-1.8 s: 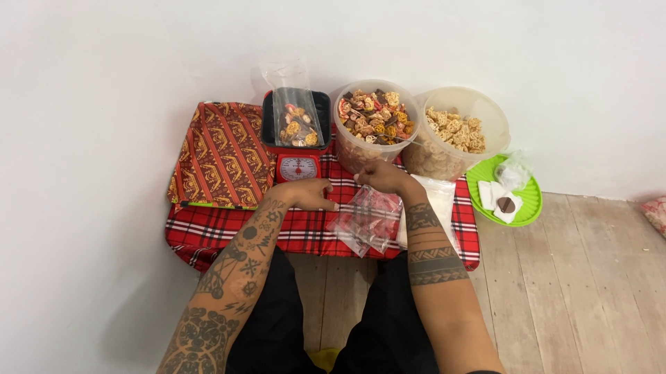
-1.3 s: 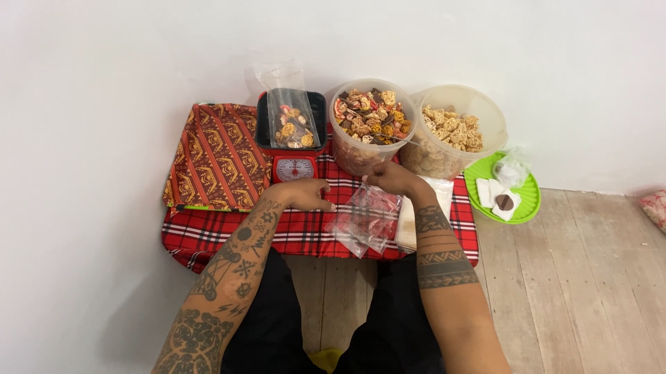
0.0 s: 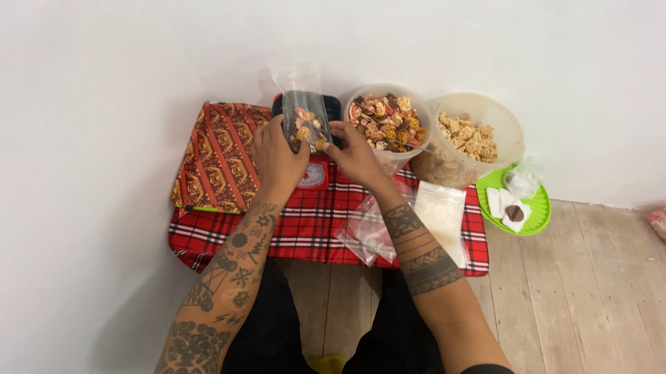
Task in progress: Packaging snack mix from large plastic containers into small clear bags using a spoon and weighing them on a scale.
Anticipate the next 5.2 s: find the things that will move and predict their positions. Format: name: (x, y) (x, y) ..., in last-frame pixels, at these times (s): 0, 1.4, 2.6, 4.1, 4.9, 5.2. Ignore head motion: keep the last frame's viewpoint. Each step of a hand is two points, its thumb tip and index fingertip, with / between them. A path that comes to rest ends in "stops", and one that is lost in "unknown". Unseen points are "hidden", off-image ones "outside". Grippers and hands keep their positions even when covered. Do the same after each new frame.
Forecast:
clear zip bag containing snack mix: (303, 111) (313, 113) (311, 130) (309, 132) (318, 136) (319, 135)
metal spoon: (395, 141) (395, 141) (396, 144) (398, 134) (415, 134) (420, 134)
left hand: (304, 143)/(282, 118) (345, 152)/(294, 113) (333, 140)/(302, 111) (330, 138)/(307, 116) (339, 139)/(315, 118) (339, 139)/(316, 117)
right hand: (326, 145)/(332, 123) (345, 145)/(341, 133) (408, 154)/(407, 146) (397, 133)/(394, 133) (424, 128)/(418, 128) (425, 130)/(418, 131)

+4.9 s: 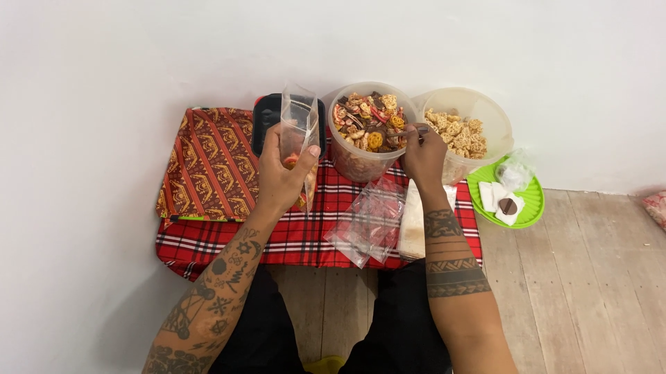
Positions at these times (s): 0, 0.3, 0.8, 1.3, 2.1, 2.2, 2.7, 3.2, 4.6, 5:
clear zip bag containing snack mix: (300, 143) (300, 143) (299, 142) (299, 147) (320, 148) (319, 148) (318, 158) (327, 170) stops
metal spoon: (404, 133) (409, 133) (412, 130) (417, 128) (405, 131) (409, 134) (418, 136) (415, 130) (366, 149) (365, 146)
left hand: (320, 146)/(296, 125) (320, 146)/(297, 124) (317, 145)/(297, 125) (316, 151)/(299, 128) (344, 152)/(321, 124) (343, 152)/(320, 125) (343, 159)/(320, 134) (351, 185)/(323, 162) (346, 184)/(329, 142) (345, 184)/(325, 140)
right hand: (412, 127)/(406, 127) (412, 129)/(406, 131) (431, 124)/(422, 123) (434, 121)/(430, 122) (411, 129)/(406, 131) (423, 129)/(417, 130) (438, 129)/(429, 130) (441, 121)/(429, 122) (381, 142)/(375, 141) (382, 139)/(378, 139)

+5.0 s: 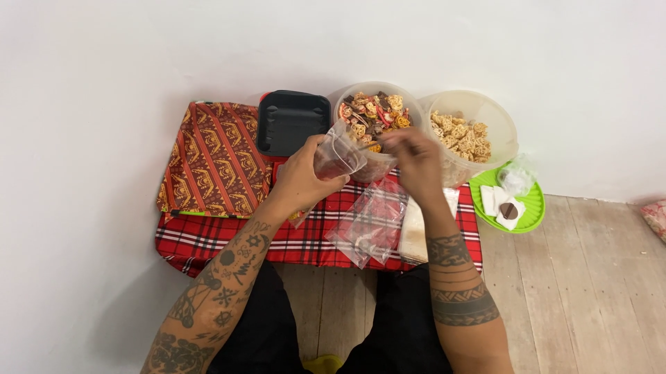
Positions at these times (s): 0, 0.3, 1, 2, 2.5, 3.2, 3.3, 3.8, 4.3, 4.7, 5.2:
clear zip bag containing snack mix: (332, 166) (332, 166) (332, 166) (328, 173) (321, 166) (314, 160) (311, 158) (301, 133) (300, 97) (297, 105) (297, 114)
metal spoon: (369, 145) (373, 141) (360, 156) (368, 148) (425, 111) (394, 136) (394, 136) (394, 136) (394, 136) (394, 136) hidden
left hand: (347, 182)/(329, 137) (345, 184)/(330, 141) (344, 185)/(330, 144) (345, 186)/(334, 148) (343, 179)/(324, 145) (338, 172)/(312, 137) (338, 168)/(308, 133) (314, 142)/(287, 106) (300, 129)/(282, 102) (299, 131)/(273, 107) (320, 158)/(310, 142)
right hand: (386, 138)/(382, 138) (396, 133)/(388, 130) (365, 151)/(362, 150) (382, 141)/(376, 140) (465, 119)/(463, 115) (425, 134)/(440, 120) (409, 131)/(412, 120) (304, 184)/(315, 146) (314, 131)/(322, 109) (314, 140)/(323, 110) (374, 138)/(365, 133)

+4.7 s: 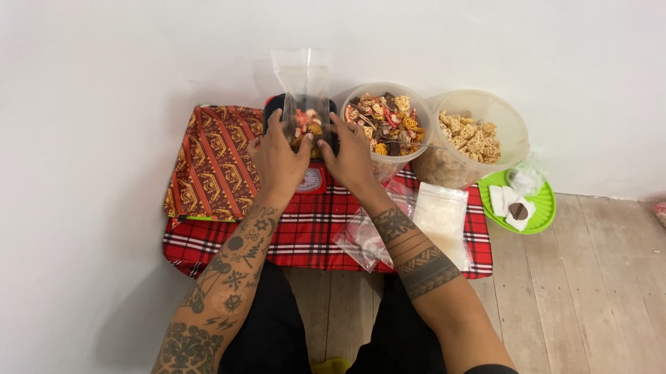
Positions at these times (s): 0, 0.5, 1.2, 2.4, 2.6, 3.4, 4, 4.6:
left hand: (307, 136)/(280, 112) (329, 163)/(318, 146) (310, 231)/(301, 205) (303, 224)/(298, 202) (309, 233)/(302, 206) (310, 237)/(307, 212) (316, 99)/(296, 92) (312, 110)/(289, 112)
right hand: (321, 144)/(330, 113) (382, 141)/(374, 136) (402, 194)/(403, 196) (396, 198)/(396, 198) (393, 204)/(391, 201) (391, 212)/(389, 210) (331, 139)/(335, 122) (310, 135)/(324, 116)

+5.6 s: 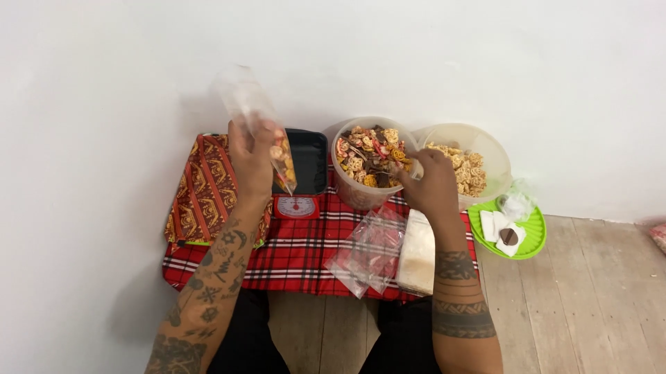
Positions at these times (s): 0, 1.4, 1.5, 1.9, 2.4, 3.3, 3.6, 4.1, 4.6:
clear zip bag containing snack mix: (262, 130) (279, 152) (279, 151) (281, 153) (283, 154) (290, 159) (294, 161) (321, 165) (320, 165)
metal spoon: (383, 171) (396, 168) (396, 168) (403, 164) (405, 164) (402, 169) (415, 160) (407, 164) (400, 165)
left hand: (277, 123)/(264, 126) (293, 145)/(279, 135) (294, 145)/(278, 133) (297, 146)/(280, 131) (302, 149)/(286, 138) (306, 160)/(283, 129) (317, 166)/(296, 139) (342, 185)/(314, 153) (341, 185)/(313, 154)
right hand: (396, 171)/(407, 155) (402, 161)/(402, 166) (404, 158)/(402, 166) (412, 155)/(408, 162) (414, 153)/(410, 158) (419, 162)/(410, 164) (443, 155)/(432, 156) (415, 157)/(411, 159) (417, 159)/(410, 159)

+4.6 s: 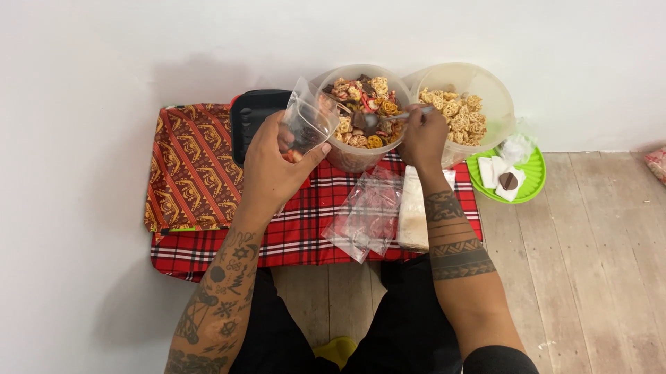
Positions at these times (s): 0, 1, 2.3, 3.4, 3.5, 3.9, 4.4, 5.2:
clear zip bag containing snack mix: (304, 128) (332, 147) (330, 146) (331, 144) (331, 145) (327, 144) (314, 133) (311, 135)
metal spoon: (393, 117) (379, 119) (362, 127) (364, 126) (360, 129) (362, 126) (402, 106) (400, 109)
left hand: (330, 150)/(293, 116) (344, 170)/(315, 129) (346, 169)/(314, 125) (346, 167)/(313, 120) (349, 168)/(315, 121) (344, 166)/(309, 122) (333, 162)/(298, 125) (331, 162)/(295, 124)
right hand: (413, 109)/(404, 110) (417, 100)/(402, 102) (380, 113)/(369, 116) (397, 108)/(381, 113) (385, 113)/(370, 117) (383, 114)/(374, 116) (447, 90)/(437, 95) (411, 101)/(409, 104)

